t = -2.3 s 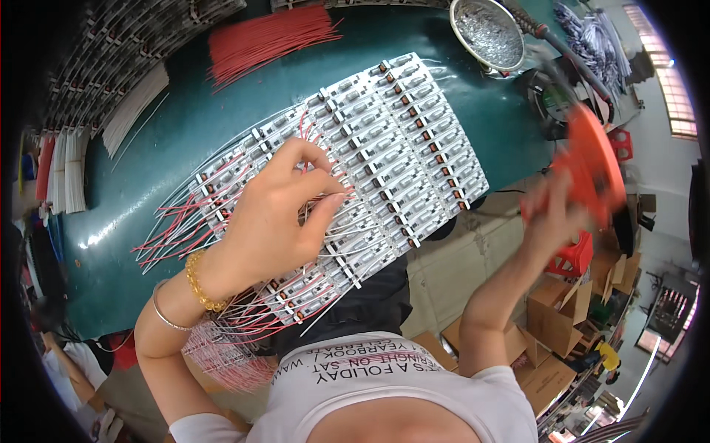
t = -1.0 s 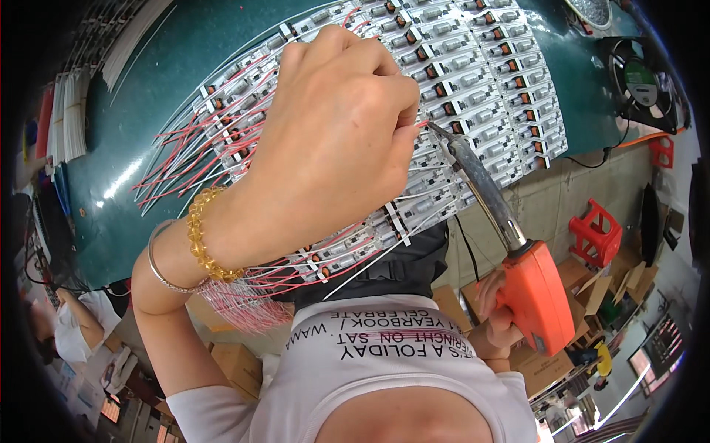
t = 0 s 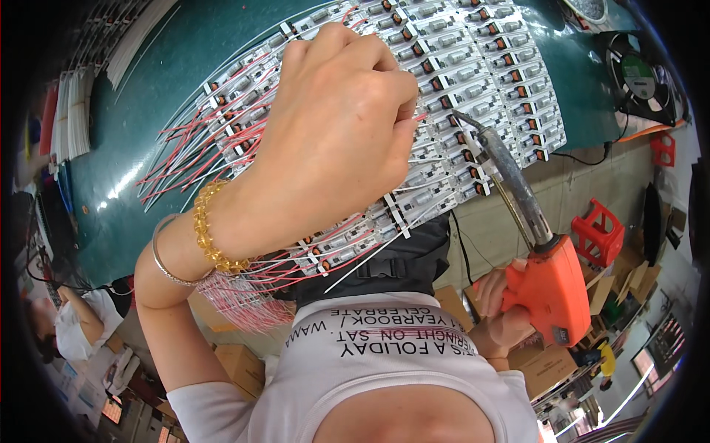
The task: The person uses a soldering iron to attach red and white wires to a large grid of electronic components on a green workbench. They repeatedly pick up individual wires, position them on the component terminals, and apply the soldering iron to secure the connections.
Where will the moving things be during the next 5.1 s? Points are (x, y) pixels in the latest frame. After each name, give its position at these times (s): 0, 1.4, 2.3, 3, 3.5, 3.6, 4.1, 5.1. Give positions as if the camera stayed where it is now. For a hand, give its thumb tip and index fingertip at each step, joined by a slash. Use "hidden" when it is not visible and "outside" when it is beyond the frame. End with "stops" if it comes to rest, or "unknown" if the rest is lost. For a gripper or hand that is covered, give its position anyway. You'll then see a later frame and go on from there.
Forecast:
orange soldering gun: (550, 257) (515, 276) (557, 239) (557, 267) (522, 279) (522, 279) (531, 289) (526, 294)
small bunch of red wires: (418, 117) hidden (354, 133) hidden hidden hidden hidden hidden
small bunch of red wires: hidden hidden hidden (400, 113) (404, 151) (405, 152) (408, 152) (419, 170)
right hand: (507, 322)/(515, 263) (474, 314)/(483, 301) (528, 302)/(523, 226) (524, 327)/(522, 251) (467, 313)/(478, 312) (467, 315)/(478, 312) (482, 334)/(486, 292) (482, 323)/(482, 306)

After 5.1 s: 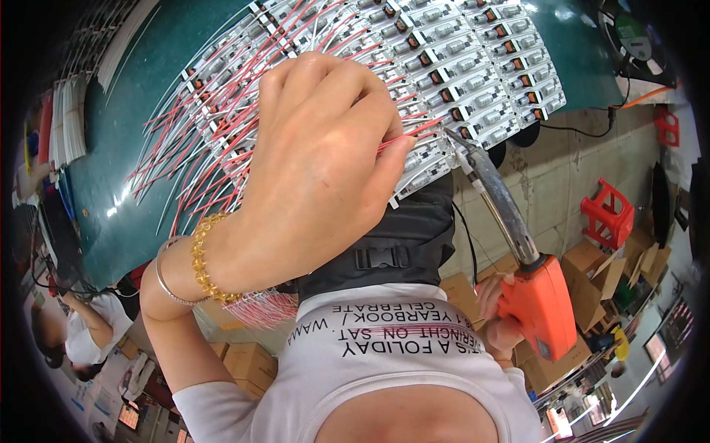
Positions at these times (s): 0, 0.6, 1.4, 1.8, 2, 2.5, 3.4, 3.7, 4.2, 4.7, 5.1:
orange soldering gun: (537, 275) (554, 278) (538, 279) (546, 287) (537, 286) (542, 290) (642, 61) (582, 66) (560, 63) (575, 66) (576, 78)
small bunch of red wires: (405, 135) (423, 150) (421, 158) (425, 170) (429, 171) (423, 169) outside outside outside outside outside
left hand: (388, 139)/(384, 137) (394, 160)/(389, 165) (397, 164)/(389, 169) (407, 174)/(404, 174) (408, 177)/(406, 177) (405, 177)/(406, 179) outside outside outside outside outside
right hand: (491, 307)/(491, 289) (494, 300)/(491, 295) (488, 321)/(508, 272) (508, 332)/(504, 279) (509, 341)/(502, 276) (494, 334)/(506, 271) (672, 161)/(594, 78) (607, 141)/(552, 95) (587, 140)/(547, 108) (588, 140)/(549, 97) (598, 155)/(547, 109)

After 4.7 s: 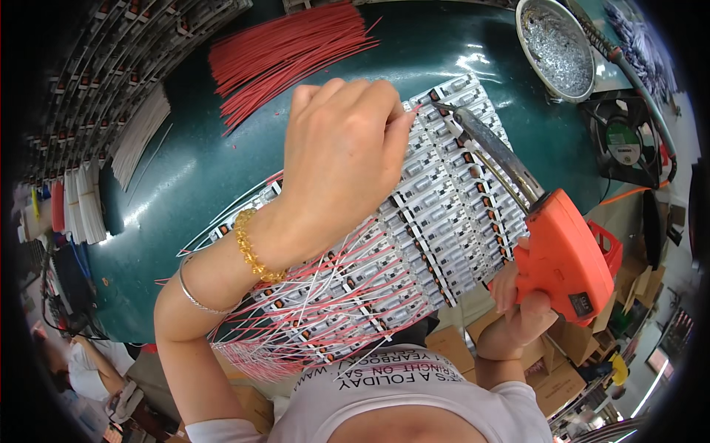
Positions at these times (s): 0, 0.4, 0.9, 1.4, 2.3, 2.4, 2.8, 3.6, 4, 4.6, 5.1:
orange soldering gun: (551, 217) (550, 228) (535, 236) (546, 246) (534, 256) (540, 254) (546, 257) (537, 269) (529, 266) (530, 267) (552, 277)
small bunch of red wires: (406, 113) (407, 129) (413, 134) (419, 138) (414, 147) (391, 143) (391, 143) hidden hidden hidden hidden
small bunch of red wires: hidden hidden hidden hidden hidden hidden hidden (412, 161) (415, 160) (418, 160) (440, 172)
left hand: (408, 117)/(391, 123) (417, 130)/(398, 137) unknown
right hand: (537, 303)/(526, 232) (543, 312)/(521, 245) (516, 316)/(522, 256) (529, 323)/(513, 251) (526, 322)/(510, 257) (532, 315)/(510, 258) (530, 324)/(517, 257) (520, 338)/(504, 271) (498, 328)/(508, 277) (505, 331)/(497, 293) (530, 345)/(515, 273)

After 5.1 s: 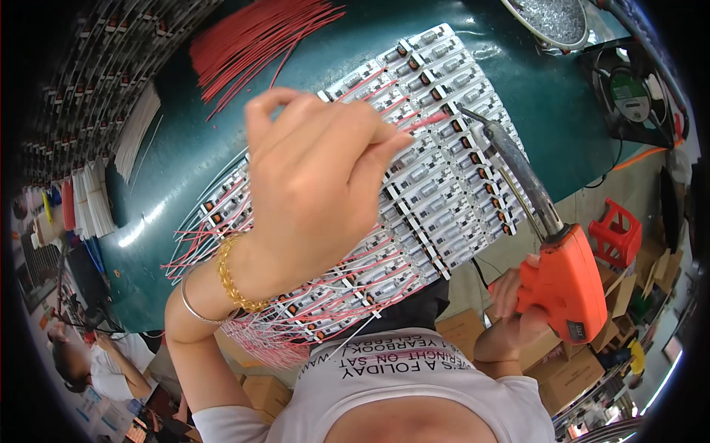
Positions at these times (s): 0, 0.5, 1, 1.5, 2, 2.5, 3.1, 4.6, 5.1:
orange soldering gun: (564, 247) (541, 249) (553, 255) (538, 261) (550, 267) (552, 277) (550, 276) (537, 283) (575, 279)
small bunch of red wires: (416, 127) (414, 131) (414, 129) (420, 145) (421, 144) (436, 161) (433, 158) hidden (434, 172)
left hand: (390, 138)/(381, 141) (402, 141)/(389, 149) (402, 141)/(392, 146) (405, 155)/(397, 155) (407, 152)/(400, 151) (426, 174)/(415, 184) (423, 171)/(414, 183) unknown
right hand: (539, 327)/(522, 244) (518, 326)/(510, 259) (522, 332)/(515, 253) (510, 328)/(507, 285) (522, 339)/(518, 261) (538, 343)/(522, 271) (523, 341)/(520, 271) (512, 337)/(500, 311) (561, 344)/(533, 277)

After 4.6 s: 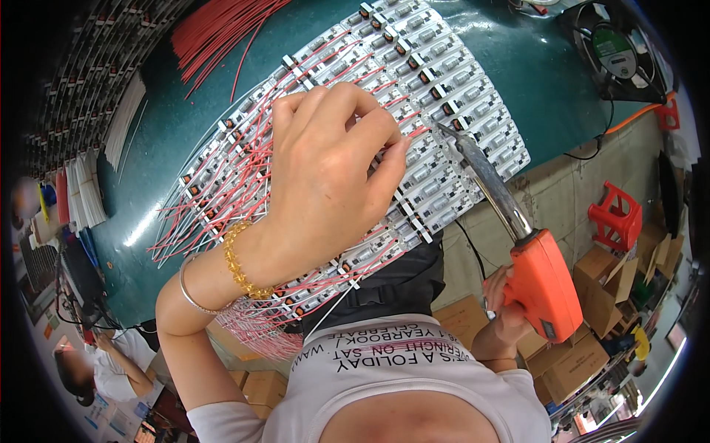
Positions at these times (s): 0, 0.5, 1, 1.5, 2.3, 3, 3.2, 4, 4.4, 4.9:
orange soldering gun: (534, 253) (574, 246) (530, 265) (540, 267) (555, 253) (542, 279) (535, 273) (555, 291) (536, 285) (539, 289)
small bunch of red wires: hidden (411, 136) (428, 148) (430, 146) (368, 158) hidden hidden hidden hidden hidden
small bunch of red wires: hidden hidden hidden hidden outside (422, 161) (421, 160) (446, 176) (436, 180) (433, 182)
right hand: (509, 313)/(495, 286) (565, 319)/(528, 247) (506, 324)/(496, 281) (510, 331)/(512, 254) (527, 315)/(520, 247) (520, 347)/(514, 274) (506, 321)/(497, 298) (528, 354)/(525, 275) (507, 325)/(498, 308) (504, 320)/(496, 319)

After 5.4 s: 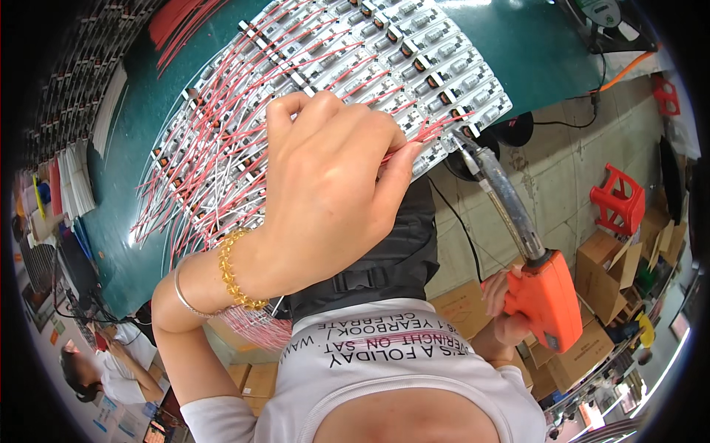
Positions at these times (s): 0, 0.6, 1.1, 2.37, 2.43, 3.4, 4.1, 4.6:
orange soldering gun: (543, 271) (541, 269) (550, 280) (587, 258) (589, 244) hidden (592, 19) (494, 28)
small bunch of red wires: (420, 137) (424, 139) (433, 152) (301, 59) (229, 10) hidden hidden hidden
small bunch of white wires: hidden hidden hidden hidden hidden (133, 76) (252, 16) (286, 4)
left hand: (400, 149)/(393, 154) (406, 148)/(397, 156) (409, 159)/(403, 168) (287, 71)/(276, 74) (218, 22)/(211, 25) (129, 87)/(125, 88) (247, 20)/(243, 36) (281, 11)/(270, 24)
right hand: (513, 330)/(508, 261) (515, 302)/(495, 298) (526, 345)/(521, 263) (548, 317)/(545, 233) (553, 312)/(550, 225) unknown

